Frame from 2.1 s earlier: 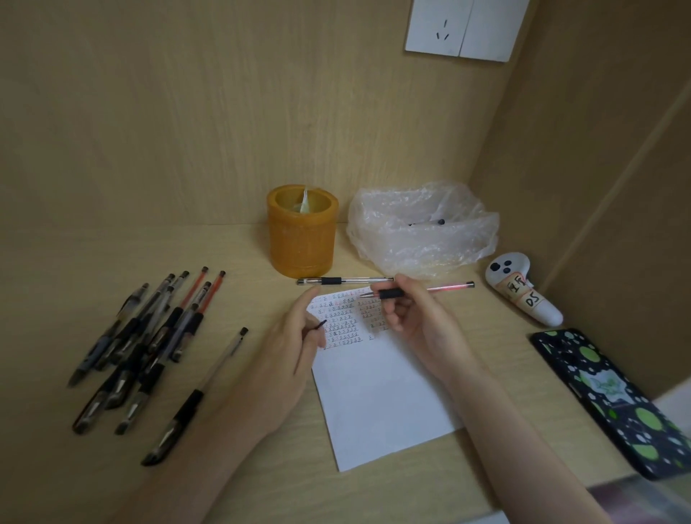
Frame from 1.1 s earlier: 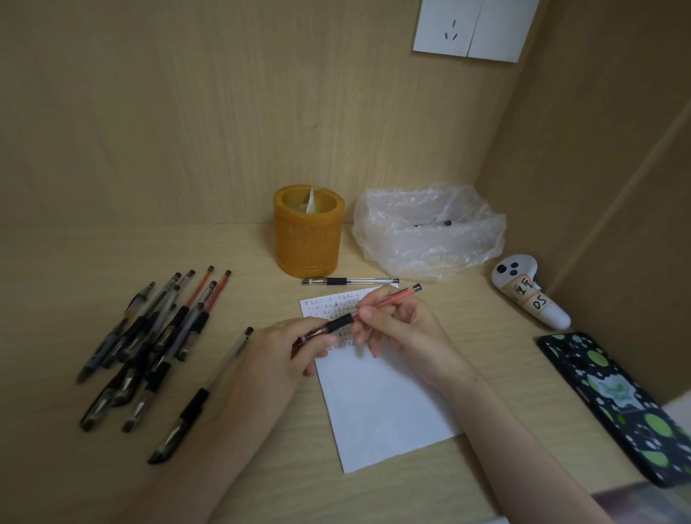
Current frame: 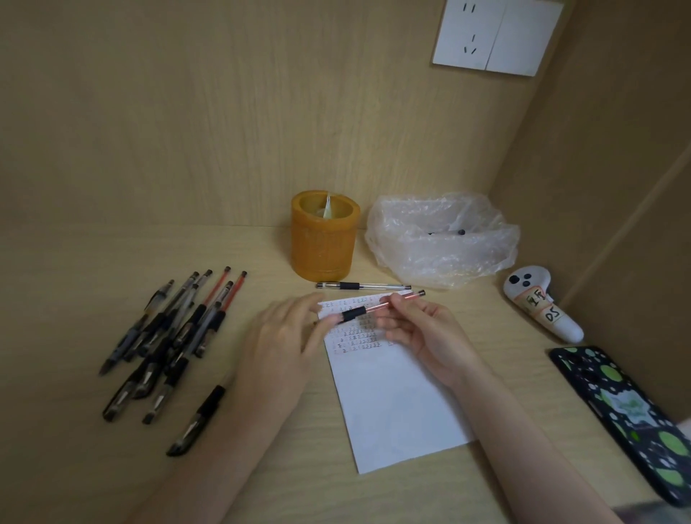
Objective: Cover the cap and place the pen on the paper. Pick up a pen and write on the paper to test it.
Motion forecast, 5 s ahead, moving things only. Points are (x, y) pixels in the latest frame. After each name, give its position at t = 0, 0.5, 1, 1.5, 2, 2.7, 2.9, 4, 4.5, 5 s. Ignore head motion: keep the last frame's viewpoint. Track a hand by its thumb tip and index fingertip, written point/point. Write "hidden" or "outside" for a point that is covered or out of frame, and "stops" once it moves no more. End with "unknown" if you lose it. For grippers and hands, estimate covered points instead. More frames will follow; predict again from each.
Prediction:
red gel pen with black grip: (371, 308) (365, 294) stops
clear gel pen with black grip: (220, 390) (210, 401) (316, 352) (350, 316) (363, 325) (368, 324) (365, 324) (453, 308) (448, 311) (448, 311)
clear pen cap with black clip: (326, 322) (330, 298) stops
clear pen cap with black clip: (185, 439) (184, 438) (245, 385) (290, 363) (326, 346) (331, 349) (321, 347) (330, 353) stops
left hand: (341, 318)/(328, 296) (263, 340)/(283, 296) (355, 335)/(350, 279) (345, 331)/(344, 320) (355, 336)/(357, 333) (363, 340)/(361, 349) (357, 336)/(357, 336) (363, 362)/(350, 341) stops
right hand: (392, 299)/(375, 306) (391, 298)/(382, 277) (357, 334)/(347, 327) (407, 288)/(396, 288) (374, 318)/(381, 309) (389, 305)/(393, 306) (387, 305)/(389, 307) (411, 306)/(425, 329) (411, 314)/(423, 334) (413, 315)/(426, 334)

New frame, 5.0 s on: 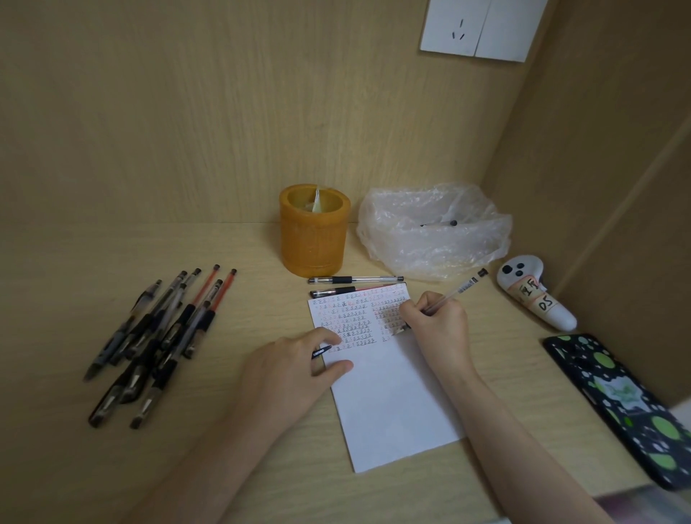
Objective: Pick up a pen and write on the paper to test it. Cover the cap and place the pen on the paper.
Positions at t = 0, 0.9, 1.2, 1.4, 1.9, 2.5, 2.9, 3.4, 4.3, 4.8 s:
clear gel pen with black grip: (441, 304) (441, 302) (442, 303) (440, 303) (441, 302) (445, 301) (440, 293) (406, 309) (370, 314) (363, 301)
clear pen cap with black clip: (321, 351) (320, 351) (321, 351) (320, 351) (321, 351) (321, 351) (322, 324) (331, 341) (317, 334) (323, 326)
left hand: (354, 356)/(342, 337) (354, 356)/(343, 335) (354, 358)/(343, 336) (355, 357)/(344, 335) (355, 357)/(344, 336) (354, 357)/(343, 335) (326, 326)/(336, 289) (345, 341)/(341, 286) (333, 336)/(336, 326) (334, 327)/(336, 320)
right hand: (406, 309)/(419, 328) (406, 311)/(420, 329) (406, 310)/(419, 330) (405, 310)/(420, 332) (405, 311)/(419, 330) (409, 309)/(420, 324) (421, 269)/(397, 285) (380, 298)/(405, 315) (371, 310)/(373, 311) (387, 287)/(374, 287)

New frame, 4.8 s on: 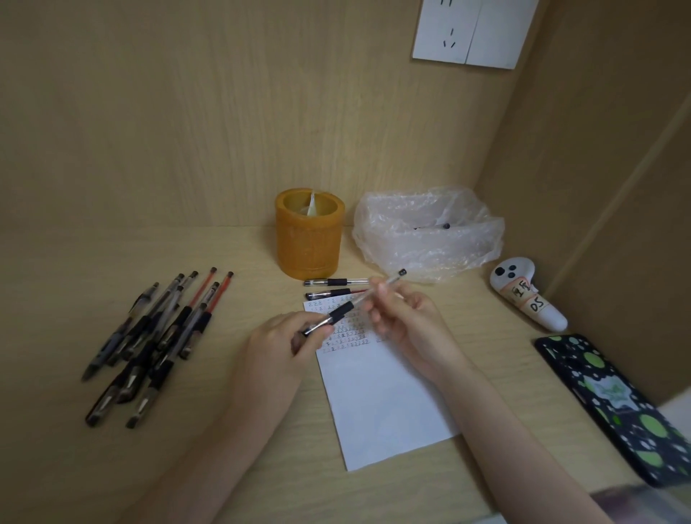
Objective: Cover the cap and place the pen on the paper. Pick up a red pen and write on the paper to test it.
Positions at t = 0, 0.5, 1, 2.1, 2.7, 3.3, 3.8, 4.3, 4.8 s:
clear gel pen with black grip: (356, 301) (348, 287) (343, 298) stops
red gel pen with black grip: (207, 311) (207, 311) (216, 289) (327, 317) (332, 317) (343, 319) (426, 295) (436, 304) (435, 305)
clear gel pen with black grip: (173, 354) (173, 354) (172, 364) (215, 368) stops
clear pen cap with black clip: (316, 326) (309, 293) (304, 298) stops
clear pen cap with black clip: (189, 347) (189, 347) hidden hidden hidden (303, 344) (311, 352) stops
clear pen cap with black clip: (141, 409) (141, 409) (149, 410) (195, 412) stops
left hand: (328, 328)/(330, 321) (254, 318)/(259, 301) (224, 333)/(246, 302) (316, 323)/(327, 303) (325, 324)/(329, 327) (339, 334)/(340, 332) (353, 357)/(340, 323) (356, 362)/(342, 330) (353, 359)/(341, 330)
right hand: (379, 288)/(367, 289) (397, 277)/(382, 281) (389, 292)/(376, 280) (365, 299)/(355, 293) (370, 299)/(360, 295) (361, 307)/(365, 307) (420, 273)/(388, 287) (404, 310)/(412, 325) (402, 310)/(411, 327)

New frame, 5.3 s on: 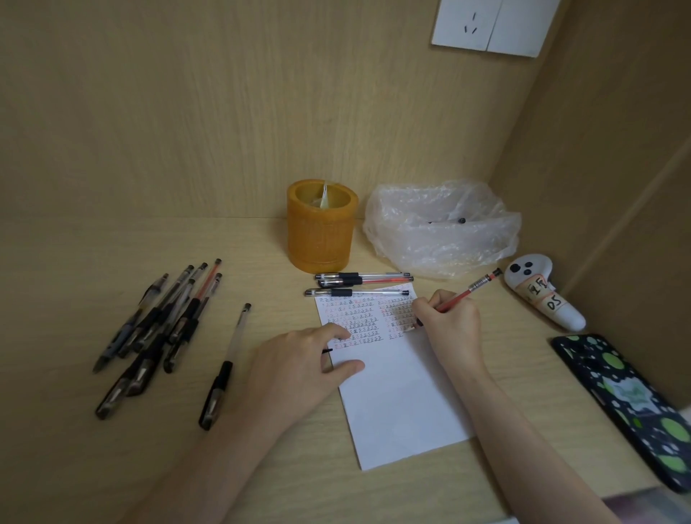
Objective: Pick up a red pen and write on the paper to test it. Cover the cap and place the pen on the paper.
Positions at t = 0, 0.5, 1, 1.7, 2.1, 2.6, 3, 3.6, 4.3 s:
red gel pen with black grip: (453, 301) (454, 301) (456, 300) (455, 301) (456, 300) (459, 299) (465, 296) (402, 307) (388, 316)
clear pen cap with black clip: (327, 351) (327, 350) (327, 350) (327, 350) (327, 351) (328, 351) (335, 324) (343, 337) (332, 335)
left hand: (367, 357)/(354, 327) (366, 356)/(356, 327) (366, 355)/(356, 326) (367, 356)/(356, 325) (367, 356)/(357, 326) (367, 356)/(357, 326) (342, 324)/(355, 282) (362, 341)/(353, 277) (352, 335)/(348, 336)
right hand: (417, 306)/(427, 324) (416, 308)/(427, 326) (418, 307)/(430, 325) (416, 308)/(426, 323) (416, 308)/(429, 324) (420, 306)/(433, 321) (427, 270)/(419, 291) (379, 302)/(388, 313) (371, 319)/(377, 317)

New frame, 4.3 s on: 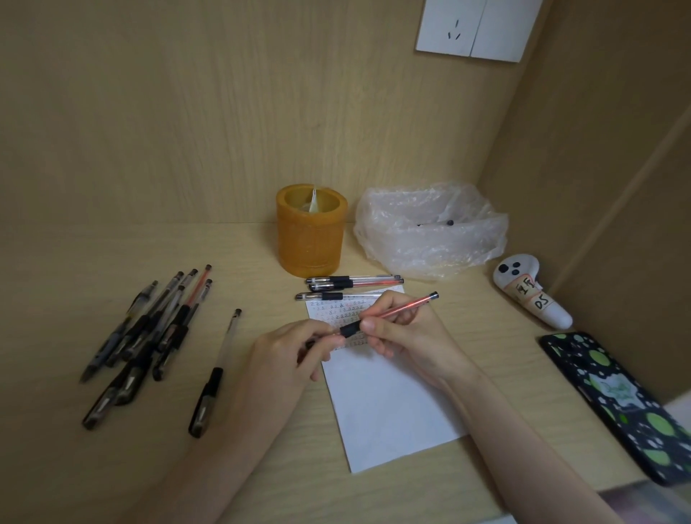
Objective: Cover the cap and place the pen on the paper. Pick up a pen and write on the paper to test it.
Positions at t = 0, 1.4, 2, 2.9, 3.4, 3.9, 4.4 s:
red gel pen with black grip: (377, 319) (365, 289) stops
clear gel pen with black grip: (217, 370) (259, 349) (277, 351) (336, 321) (337, 322) (344, 325) (349, 332)
clear pen cap with black clip: (322, 339) (330, 291) stops
clear pen cap with black clip: (200, 417) (208, 354) (218, 350) hidden hidden hidden hidden
left hand: (342, 339)/(338, 340) (267, 345)/(303, 293) (310, 351)/(312, 343) (332, 329)/(335, 322) (336, 327)/(339, 319) (343, 332)/(348, 329) (347, 341)/(339, 342)
right hand: (360, 322)/(366, 320) (383, 290)/(367, 280) (382, 292)/(366, 287) (383, 291)/(371, 292) (387, 287)/(378, 292) (389, 291)/(379, 293) (372, 299)/(360, 314)

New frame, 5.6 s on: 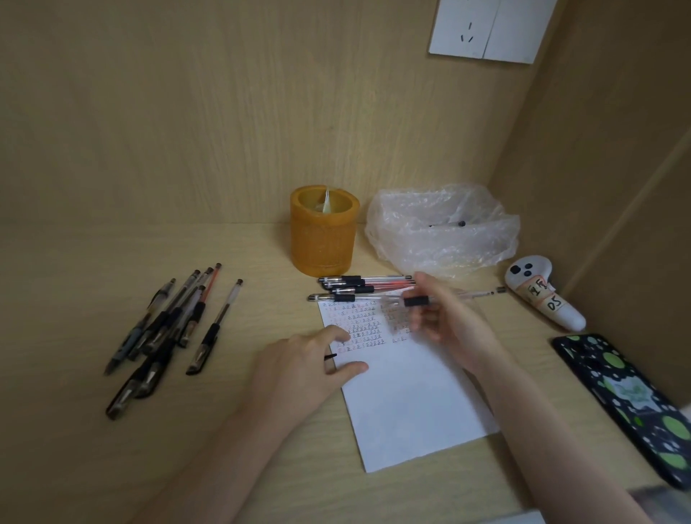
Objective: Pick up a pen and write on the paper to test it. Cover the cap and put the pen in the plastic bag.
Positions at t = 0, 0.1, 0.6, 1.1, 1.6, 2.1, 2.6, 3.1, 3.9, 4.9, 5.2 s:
clear gel pen with black grip: (445, 297) (454, 298) (461, 301) (454, 298) (450, 297) (454, 296) (451, 297) (451, 298) (461, 294) (404, 317) (395, 318)
clear pen cap with black clip: (329, 357) (330, 357) (331, 359) (330, 359) (329, 359) (330, 359) (330, 359) (330, 360) (351, 336) (347, 335) (339, 335)
left hand: (370, 361)/(351, 329) (370, 361)/(350, 329) (370, 360)/(350, 331) (369, 360)/(350, 332) (369, 359)/(352, 332) (368, 361)/(351, 332) (369, 360)/(351, 332) (369, 359)/(351, 331) (352, 336)/(360, 290) (362, 342)/(364, 310) (354, 340)/(360, 332)
right hand: (414, 275)/(402, 297) (405, 282)/(418, 308) (414, 293)/(435, 325) (415, 302)/(426, 327) (411, 303)/(423, 329) (414, 303)/(425, 328) (414, 307)/(423, 329) (412, 308)/(425, 330) (430, 274)/(436, 293) (403, 313)/(403, 315) (413, 297)/(389, 310)

